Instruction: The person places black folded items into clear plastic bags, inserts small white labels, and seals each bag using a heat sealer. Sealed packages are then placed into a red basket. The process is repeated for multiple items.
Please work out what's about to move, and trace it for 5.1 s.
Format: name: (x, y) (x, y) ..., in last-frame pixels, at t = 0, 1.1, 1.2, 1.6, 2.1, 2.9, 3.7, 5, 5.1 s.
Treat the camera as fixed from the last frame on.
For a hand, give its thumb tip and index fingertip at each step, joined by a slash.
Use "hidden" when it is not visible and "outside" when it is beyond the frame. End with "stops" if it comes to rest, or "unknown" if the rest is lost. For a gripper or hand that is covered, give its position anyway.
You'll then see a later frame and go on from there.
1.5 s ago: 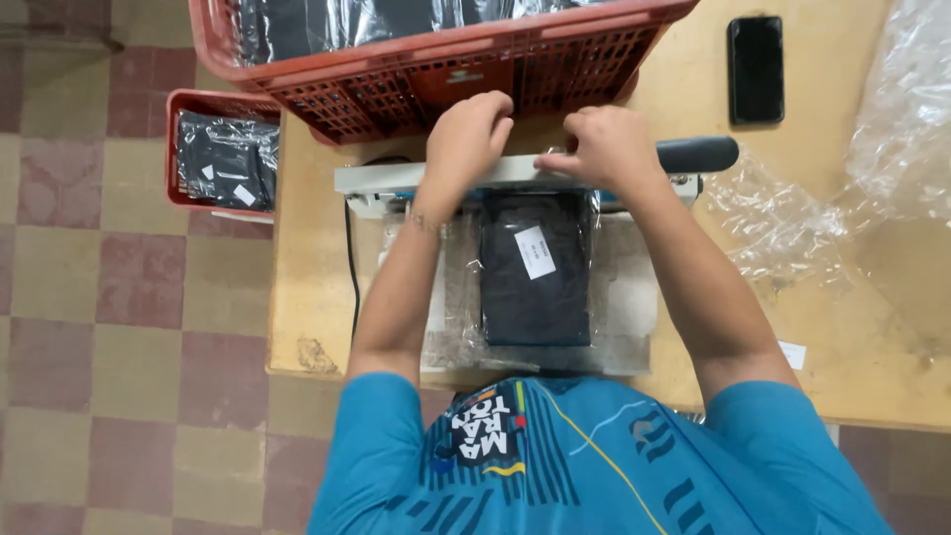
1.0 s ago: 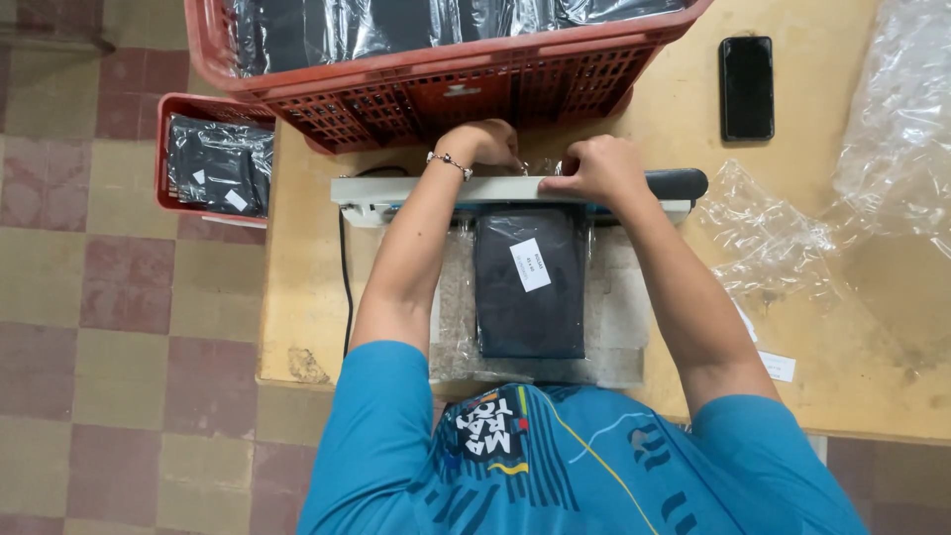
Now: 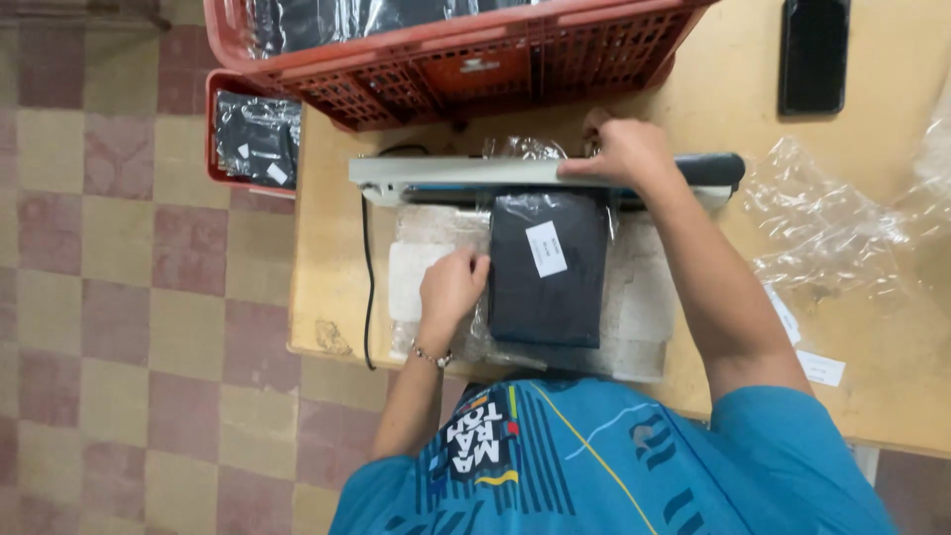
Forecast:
left hand: (489, 258)/(475, 268) (528, 232)/(510, 234) (532, 240)/(517, 242) (526, 235)/(515, 236) (523, 238)/(513, 237) (525, 235)/(512, 234) (524, 238)/(510, 233) (537, 243)/(516, 237) (535, 241)/(514, 234)

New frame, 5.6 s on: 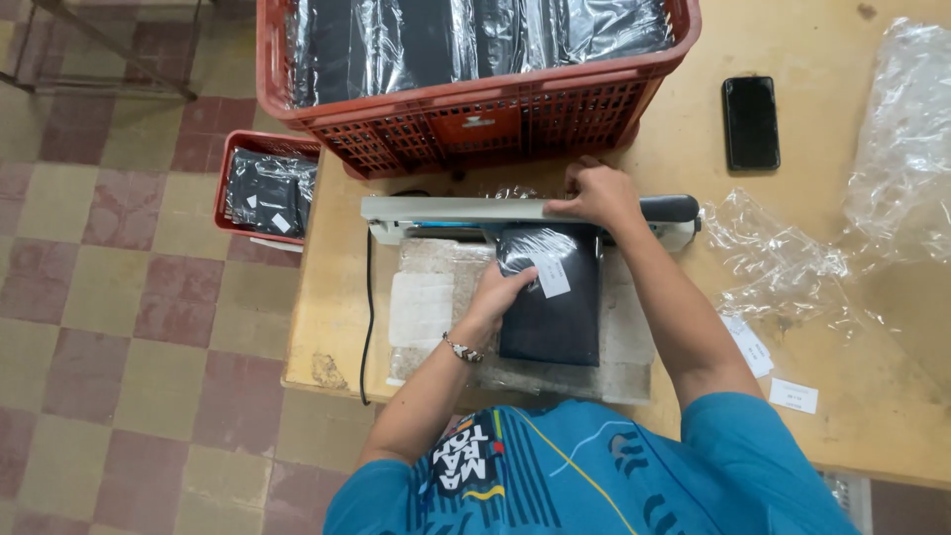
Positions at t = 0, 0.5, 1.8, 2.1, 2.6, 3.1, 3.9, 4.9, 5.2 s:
black folded item in clear bag with label: (548, 294) (530, 294) (550, 292) (548, 291) (565, 330) (548, 341) (564, 341) (525, 347) (519, 339)
heat sealer arm with black handle: (530, 210) (530, 207) (557, 188) stops
left hand: (546, 266)/(529, 256) (530, 267)/(515, 257) (544, 289)/(537, 276) (528, 272)/(497, 269) (542, 247)/(533, 213) (477, 274)/(470, 290) (471, 272)/(459, 288) (461, 261)/(455, 264) (456, 251)/(452, 250)
right hand: (541, 209)/(571, 193) (543, 207)/(574, 191) (563, 239)/(589, 231) (571, 241)/(585, 239) (581, 284)/(578, 261) (530, 295)/(534, 267) (479, 338)/(485, 286) (559, 242)/(574, 210) (548, 254)/(558, 246)

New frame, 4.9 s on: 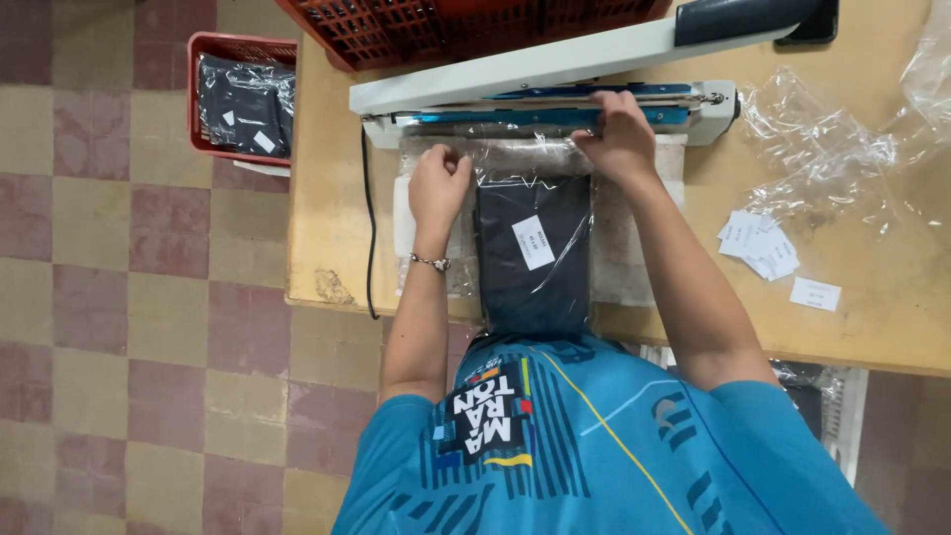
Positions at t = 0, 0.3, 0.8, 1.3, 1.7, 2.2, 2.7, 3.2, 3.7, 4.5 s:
black folded item in clear bag with label: (535, 253) (528, 245) (534, 242) (545, 213) (549, 200) stops
heat sealer arm with black handle: (587, 55) (587, 55) (587, 55) (587, 55) (587, 55) (587, 55) (574, 67) (545, 105) stops
left hand: (464, 160)/(457, 164) (459, 148)/(454, 147) (467, 138)/(462, 136) (484, 138)/(475, 136) (501, 141)/(494, 129) (597, 193)/(582, 133) (596, 197)/(581, 131) (600, 190)/(580, 133) (517, 174)/(498, 148) (492, 179)/(486, 193)
right hand: (573, 136)/(591, 97) (560, 151)/(572, 141) (579, 140)/(580, 138) (603, 90)/(619, 100) (607, 71)/(610, 80) (584, 70)/(593, 68) (556, 60)/(571, 41) (550, 76)/(592, 68) (555, 84)/(591, 75) (546, 84)/(590, 72)

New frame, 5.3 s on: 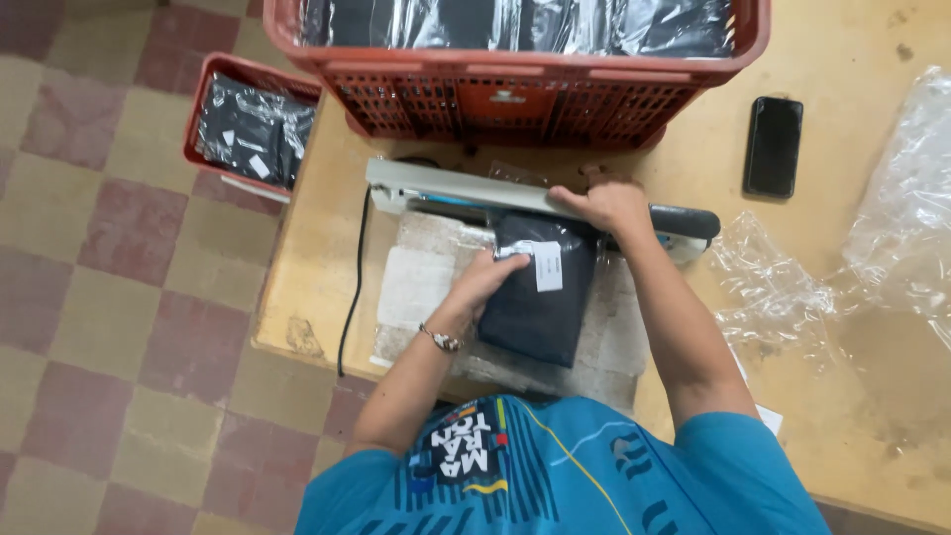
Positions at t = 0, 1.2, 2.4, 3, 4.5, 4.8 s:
black folded item in clear bag with label: (538, 288) (540, 287) (535, 290) (517, 291) outside (679, 520)
heat sealer arm with black handle: (544, 201) (548, 199) (548, 200) (545, 200) (585, 175) (585, 175)
left hand: (539, 255)/(532, 256) (539, 250)/(522, 256) (530, 253)/(518, 252) (504, 257)/(497, 251) (569, 358)/(570, 363) (561, 356)/(563, 362)
right hand: (552, 188)/(584, 175) (553, 190)/(583, 177) (552, 193)/(580, 187) (551, 189)/(581, 179) outside (693, 522)/(700, 515)

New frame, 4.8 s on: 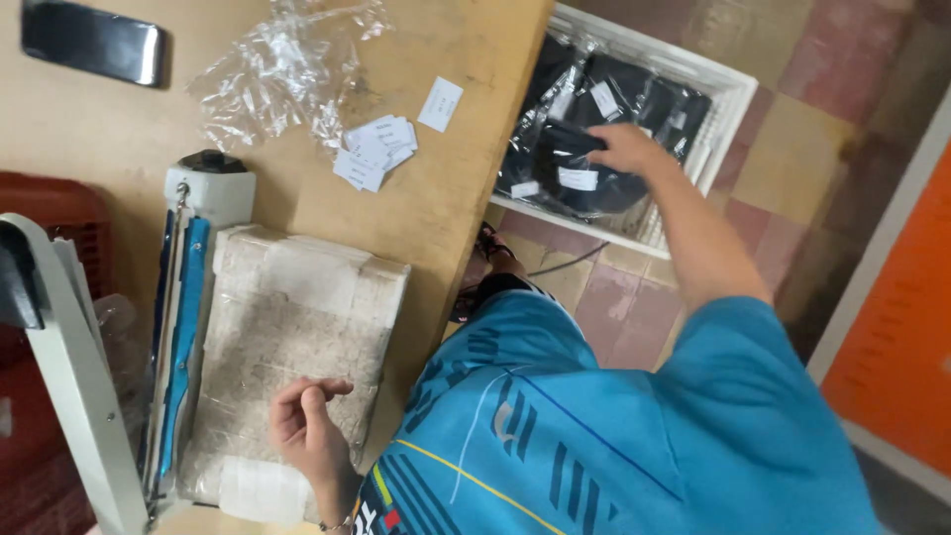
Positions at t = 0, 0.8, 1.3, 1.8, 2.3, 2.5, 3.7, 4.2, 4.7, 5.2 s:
black folded item in clear bag: hidden outside outside outside outside outside outside (286, 411) (323, 376) (308, 387)
clear plastic offcut strip: (122, 345) (190, 287) (266, 433) outside (219, 43) hidden hidden hidden hidden hidden
left hand: (310, 388)/(315, 388) (212, 488)/(221, 490) outside outside outside outside outside (165, 494)/(177, 491) (217, 438)/(222, 447) (211, 445)/(207, 453)
right hand: (587, 159)/(584, 147) (195, 278)/(185, 231) (302, 348)/(298, 354) outside (326, 18)/outside (342, 70)/(336, 39) (55, 349)/(20, 311) (290, 369)/(280, 346) (452, 92)/(437, 59) (450, 90)/(442, 75)

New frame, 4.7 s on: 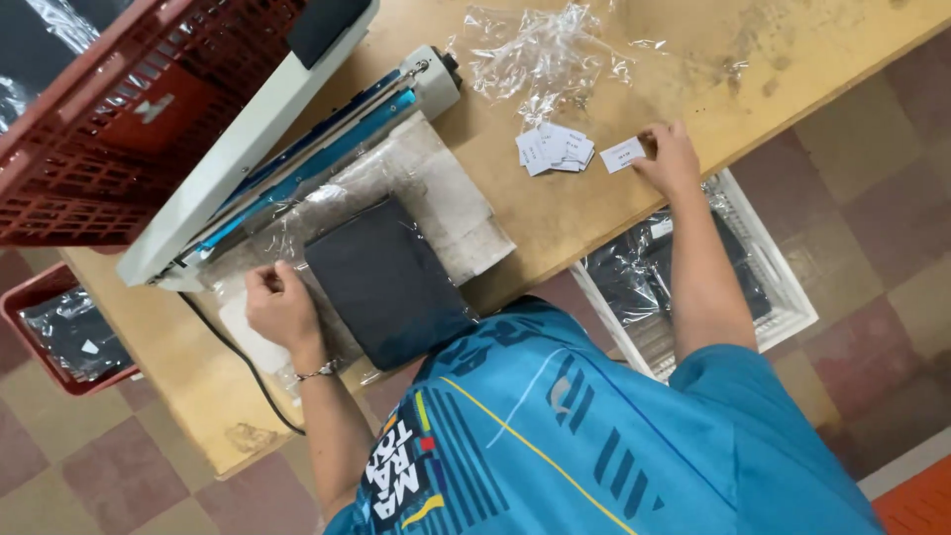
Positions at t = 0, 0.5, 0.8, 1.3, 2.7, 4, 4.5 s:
black folded item in clear bag: (386, 282) (386, 279) (371, 284) (395, 282) (374, 298) (366, 311) (380, 295)
small white label: (623, 155) (620, 160) (511, 259) (399, 230) (295, 243) (326, 287) (324, 290)
left hand: (279, 264)/(276, 274) (290, 264)/(283, 266) (471, 290)/(440, 249) (338, 223)/(312, 201) (319, 246)/(297, 253) (274, 258)/(277, 256) (253, 267)/(249, 262)
right hand: (631, 163)/(639, 135) (631, 161)/(633, 147) (533, 254)/(512, 229) (424, 238)/(414, 211) (308, 213)/(318, 217) (327, 278)/(327, 263) (338, 208)/(343, 192)

